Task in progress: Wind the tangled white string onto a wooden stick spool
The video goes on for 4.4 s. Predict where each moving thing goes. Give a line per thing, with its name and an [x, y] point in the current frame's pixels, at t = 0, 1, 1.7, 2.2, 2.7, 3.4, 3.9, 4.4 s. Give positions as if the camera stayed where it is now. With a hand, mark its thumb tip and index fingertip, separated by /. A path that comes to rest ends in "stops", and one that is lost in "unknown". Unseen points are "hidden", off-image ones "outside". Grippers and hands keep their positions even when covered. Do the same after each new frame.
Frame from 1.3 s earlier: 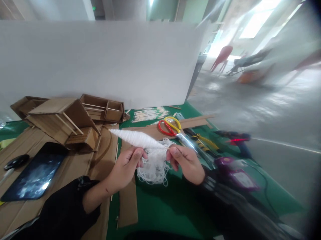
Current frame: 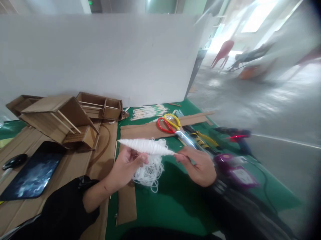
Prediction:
left hand: [146, 154]/[142, 151] [151, 159]/[149, 151] [150, 158]/[148, 150] [151, 160]/[147, 148] [151, 159]/[148, 150] [148, 159]/[146, 151] [142, 164]/[141, 158] [141, 163]/[146, 160]
right hand: [178, 155]/[177, 162] [178, 154]/[176, 162] [175, 155]/[173, 156] [176, 155]/[174, 161] [175, 155]/[172, 157] [173, 156]/[171, 155] [176, 153]/[173, 154] [175, 153]/[173, 153]

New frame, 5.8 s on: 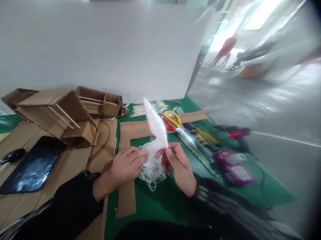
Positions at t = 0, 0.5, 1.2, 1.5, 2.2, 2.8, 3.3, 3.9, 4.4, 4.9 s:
wooden stick spool wound with white string: [157, 127] [152, 130] [150, 132] [143, 136] [164, 141] [179, 150] [173, 156] stops
tangled pile of white string: [151, 164] [151, 167] [152, 169] [152, 168] [156, 171] [155, 172] [152, 169] [152, 172] stops
left hand: [142, 161]/[144, 163] [145, 162]/[147, 158] [144, 162]/[147, 165] [144, 163]/[147, 170] [146, 174]/[151, 172] [142, 175]/[149, 176] [145, 178]/[146, 181] [143, 176]/[143, 177] [144, 177]/[146, 183] [146, 179]/[151, 180]
right hand: [167, 148]/[168, 151] [164, 150]/[164, 154] [164, 153]/[164, 155] [160, 154]/[160, 157] [187, 149]/[186, 151] [197, 164]/[197, 160] [158, 183]/[153, 182] [162, 187]/[156, 183] [159, 189]/[153, 180] [156, 179]/[152, 179]

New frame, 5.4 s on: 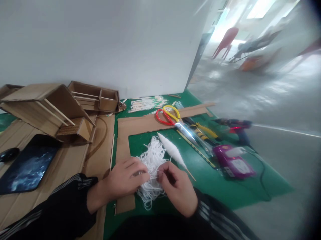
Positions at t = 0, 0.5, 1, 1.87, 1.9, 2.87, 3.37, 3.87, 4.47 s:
wooden stick spool wound with white string: [173, 151] [173, 151] [173, 151] [173, 151] [173, 151] [175, 150] [192, 159] [171, 177] [142, 170]
tangled pile of white string: [153, 169] [154, 170] [154, 170] [152, 173] [152, 173] [155, 175] [155, 174] [156, 179] [157, 174]
left hand: [141, 173]/[148, 178] [142, 175]/[148, 178] [141, 182]/[148, 178] [145, 165]/[145, 169] [144, 165]/[145, 169] [142, 162]/[149, 158] [141, 160]/[146, 152] [150, 174]/[152, 162] [148, 182]/[149, 166]
right hand: [159, 171]/[159, 177] [160, 173]/[160, 177] [163, 170]/[164, 176] [159, 172]/[159, 178] [159, 172]/[159, 178] [189, 168]/[191, 176] [221, 177]/[220, 195] [206, 191]/[217, 209] [165, 191]/[168, 210]

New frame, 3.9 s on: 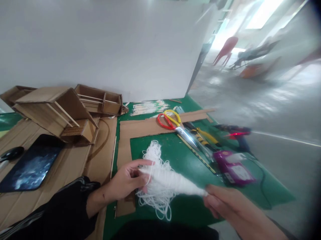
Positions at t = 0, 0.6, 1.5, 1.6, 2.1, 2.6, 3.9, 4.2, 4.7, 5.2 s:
wooden stick spool wound with white string: [172, 181] [143, 173] [126, 154] [128, 154] [132, 153] [131, 152] [131, 161] [132, 161] [139, 154] [159, 139]
tangled pile of white string: [157, 183] [158, 177] [152, 175] [151, 173] [151, 171] [151, 168] [149, 175] [149, 176] [153, 165] [155, 177]
left hand: [151, 177]/[153, 165] [149, 185]/[151, 169] [130, 151]/[135, 158] [131, 149]/[135, 152] [134, 147]/[139, 152] [131, 142]/[138, 150] [138, 156]/[138, 170] [139, 157]/[138, 169] [148, 161]/[147, 168] [144, 162]/[138, 181]
right hand: [206, 195]/[217, 214] [165, 194]/[168, 213] [162, 170]/[157, 171] [163, 174]/[156, 175] [163, 190]/[157, 194] [154, 201]/[142, 198] [147, 171]/[146, 171] [151, 167]/[147, 162] [146, 183]/[157, 194] [178, 157]/[174, 152]

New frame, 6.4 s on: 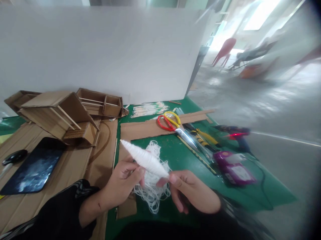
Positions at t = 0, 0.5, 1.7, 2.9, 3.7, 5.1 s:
wooden stick spool wound with white string: [145, 159] [146, 155] [180, 158] [177, 162] stops
left hand: [145, 166]/[142, 187] [144, 163]/[149, 174] [146, 184]/[151, 182] [145, 188]/[154, 182] [152, 177]/[151, 179] [151, 176]/[150, 177]
right hand: [167, 173]/[163, 190] [175, 167]/[174, 180] [203, 175]/[205, 177] [163, 173]/[161, 175] [161, 175]/[161, 180] [164, 170]/[165, 179]

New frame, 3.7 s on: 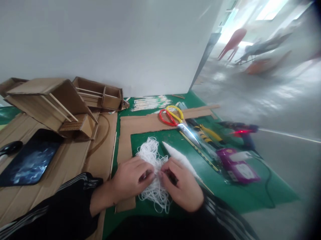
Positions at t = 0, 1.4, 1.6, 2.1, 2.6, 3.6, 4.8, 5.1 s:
left hand: [152, 173]/[151, 175] [152, 171]/[150, 172] [151, 172]/[151, 171] [149, 174]/[149, 174] [152, 177]/[154, 169] [150, 178]/[150, 179] [148, 170]/[149, 168] [156, 176]/[156, 172]
right hand: [162, 171]/[162, 176] [166, 166]/[166, 175] [166, 170]/[161, 161] [163, 171]/[157, 170] [160, 169]/[157, 170] [161, 172]/[158, 173] [163, 167]/[164, 175] [162, 168]/[161, 175]

